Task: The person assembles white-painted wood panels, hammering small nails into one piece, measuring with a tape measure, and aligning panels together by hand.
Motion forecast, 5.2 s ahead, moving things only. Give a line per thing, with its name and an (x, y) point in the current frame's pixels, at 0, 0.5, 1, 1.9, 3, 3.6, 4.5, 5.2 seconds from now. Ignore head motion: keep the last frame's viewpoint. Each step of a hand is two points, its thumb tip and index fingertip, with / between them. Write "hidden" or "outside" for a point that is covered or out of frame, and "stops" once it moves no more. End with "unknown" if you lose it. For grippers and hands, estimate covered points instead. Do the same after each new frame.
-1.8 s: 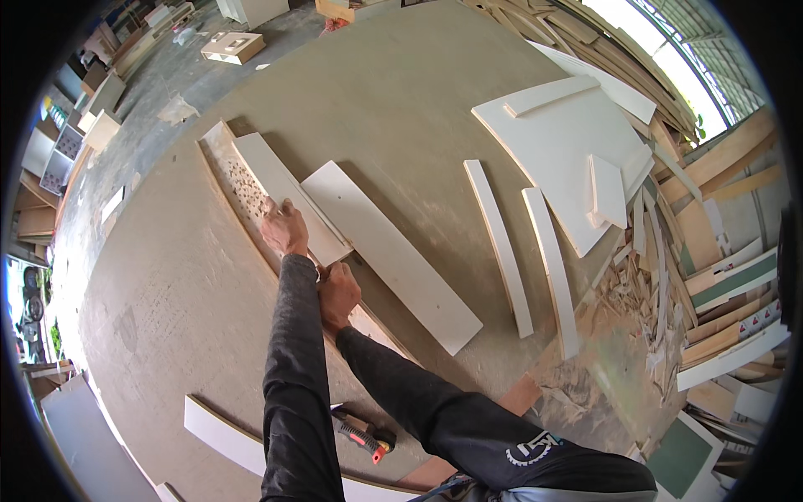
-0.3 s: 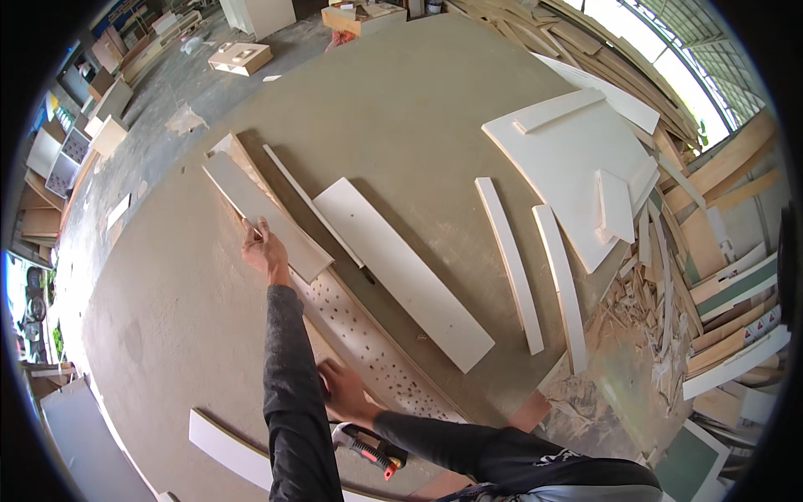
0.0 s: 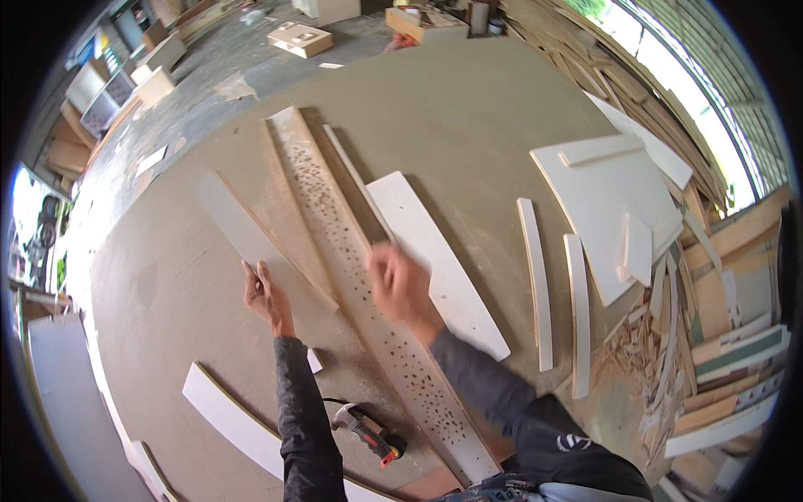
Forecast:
white plank with bare wood underside: (263, 248) (267, 279) (273, 278) (238, 319) (638, 372) (592, 241) (555, 229) (549, 229)
thin wooden offcut strip: (359, 183) (372, 188) (367, 170) (394, 361) (381, 385) stops
small white rectangular panel: (637, 248) (637, 248) (637, 248) (637, 248) (637, 248) (637, 248) (637, 248) (636, 217)
left hand: (258, 264)/(241, 261) (262, 295)/(248, 291) (271, 295)/(257, 289) (235, 340)/(239, 324) (628, 391)/(610, 371) (572, 255)/(565, 242) (562, 249)/(543, 240) (555, 246)/(534, 237)
right hand: (367, 262)/(368, 264) (361, 174)/(364, 168) (352, 149)/(357, 145) (376, 347)/(384, 333) (660, 407)/(643, 404) (616, 314)/(613, 298) (646, 273)/(647, 256) (651, 223)/(648, 215)

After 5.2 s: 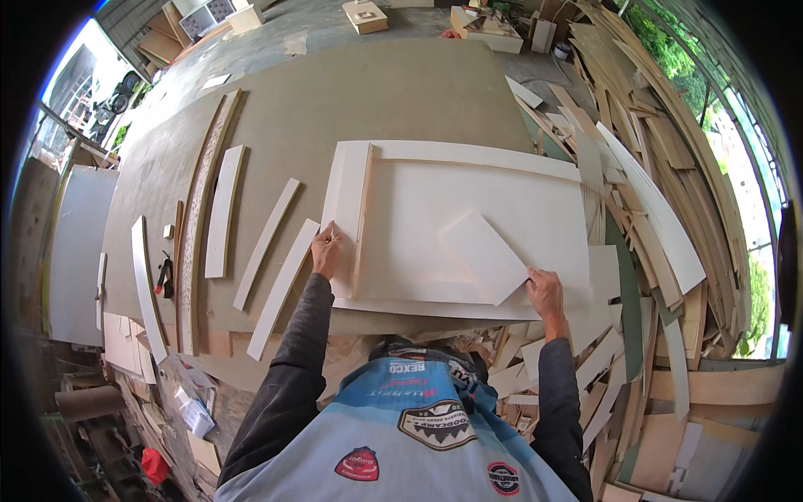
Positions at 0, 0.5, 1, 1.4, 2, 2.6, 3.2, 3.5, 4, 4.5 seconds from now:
white plank with bare wood underside: (350, 220) (352, 220) (348, 222) (345, 209) (297, 211) (341, 204) stops
left hand: (342, 235)/(331, 220) (342, 237)/(332, 224) (338, 235)/(327, 227) (358, 237)/(332, 228) (314, 208)/(317, 205) (345, 183)/(354, 177) (349, 223)/(324, 216) (347, 230)/(320, 218) (351, 226)/(324, 216) (352, 226)/(325, 213)
right hand: (532, 283)/(530, 270) (532, 283)/(532, 273) (588, 292)/(592, 288) (559, 321)/(548, 317) (553, 319)/(542, 314) (551, 322)/(538, 317) (581, 338)/(574, 337) (591, 333)/(584, 331) (588, 332)/(578, 328) (587, 332)/(578, 328)

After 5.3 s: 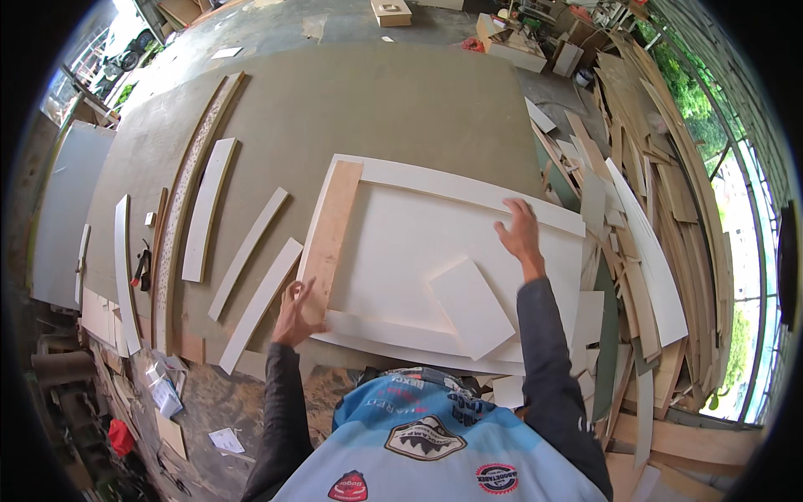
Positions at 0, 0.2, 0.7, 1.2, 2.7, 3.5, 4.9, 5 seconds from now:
left hand: (326, 330)/(313, 279) (325, 349)/(325, 300) (320, 339)/(332, 311) (324, 339)/(334, 310) (310, 326)/(321, 301) (309, 326)/(323, 302) (256, 336)/(239, 312) (255, 342)/(242, 317)
right hand: (498, 222)/(505, 202) (474, 207)/(478, 181) (476, 211)/(478, 187) (481, 208)/(480, 185) (562, 351)/(564, 351) (563, 352)/(565, 348) (491, 331)/(520, 313) (469, 321)/(502, 287)

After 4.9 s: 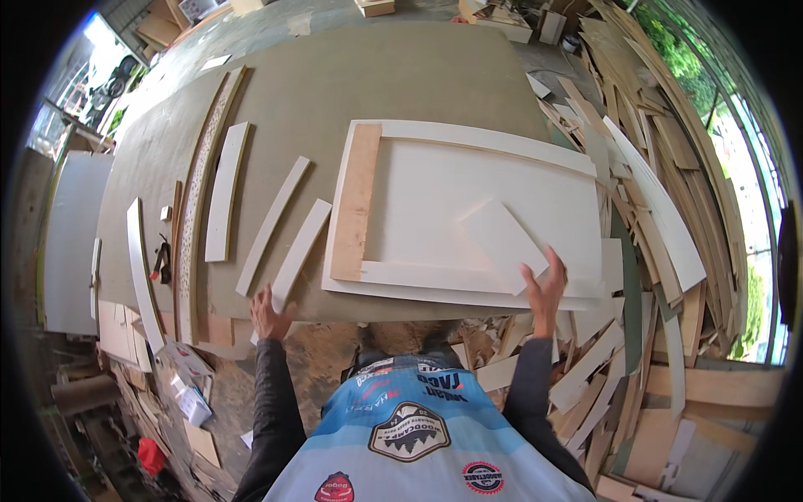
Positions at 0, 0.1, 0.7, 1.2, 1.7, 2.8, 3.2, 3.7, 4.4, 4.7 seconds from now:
small white rectangular panel: (503, 245) (504, 237) (418, 196) (436, 198) (406, 192) (186, 269) (210, 234) (211, 215) (218, 203) (219, 200)
left hand: (288, 306)/(269, 283) (286, 313)/(271, 289) (291, 313)/(278, 290) (296, 303)/(283, 285) (257, 323)/(249, 310) (180, 279)/(185, 269) (207, 243)/(204, 240) (214, 213)/(206, 213) (216, 201)/(209, 202) (216, 197)/(210, 199)
right hand: (527, 269)/(551, 250) (503, 264)/(531, 227) (400, 205)/(452, 183) (408, 201)/(470, 198) (378, 198)/(439, 190) (193, 311)/(197, 287) (214, 273)/(213, 256) (215, 258)/(217, 242) (218, 269)/(219, 259) (238, 287)/(239, 277)

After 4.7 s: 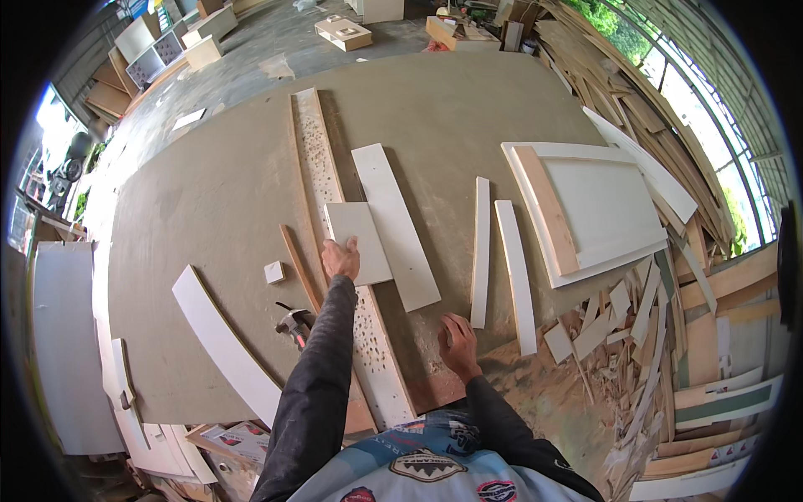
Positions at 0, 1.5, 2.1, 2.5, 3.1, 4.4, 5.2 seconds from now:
small white rectangular panel: (358, 242) (351, 227) (347, 227) (350, 225) (351, 221) (350, 209) (349, 204)
left hand: (354, 240)/(335, 246) (343, 223)/(328, 231) (341, 221)/(325, 230) (344, 220)/(328, 228) (345, 216)/(329, 224) (343, 205)/(329, 213) (342, 199)/(327, 207)
right hand: (442, 331)/(444, 318) (439, 342)/(447, 326) (359, 298)/(350, 304) (347, 257)/(335, 263) (348, 249)/(337, 256) (345, 236)/(335, 244) (343, 231)/(335, 241)

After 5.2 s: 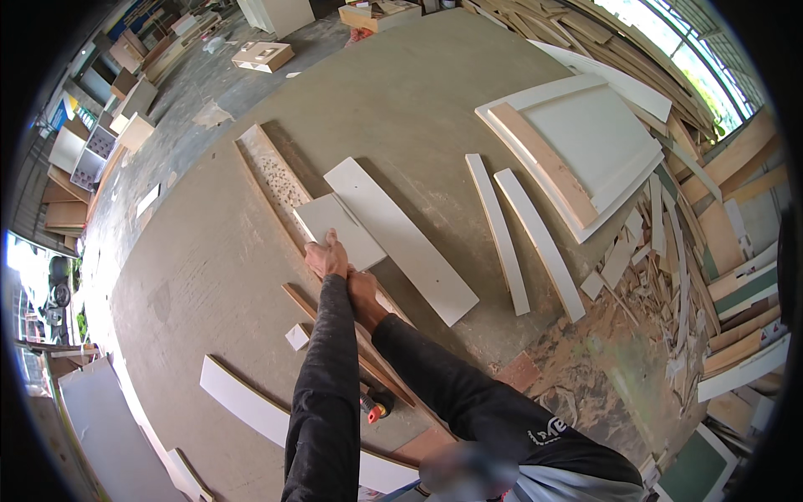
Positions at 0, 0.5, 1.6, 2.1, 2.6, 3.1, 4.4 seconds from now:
small white rectangular panel: (340, 233) (337, 230) (334, 222) (328, 224) (327, 222) stops
left hand: (331, 232)/(319, 246) (327, 228)/(317, 242) (321, 222)/(312, 236) (318, 221)/(307, 235) (318, 219)/(307, 233) stops
right hand: (345, 264)/(341, 275) (343, 259)/(336, 273) (334, 255)/(331, 268) (332, 254)/(329, 268) (332, 251)/(328, 263) (330, 250)/(328, 263) (327, 246)/(321, 259)

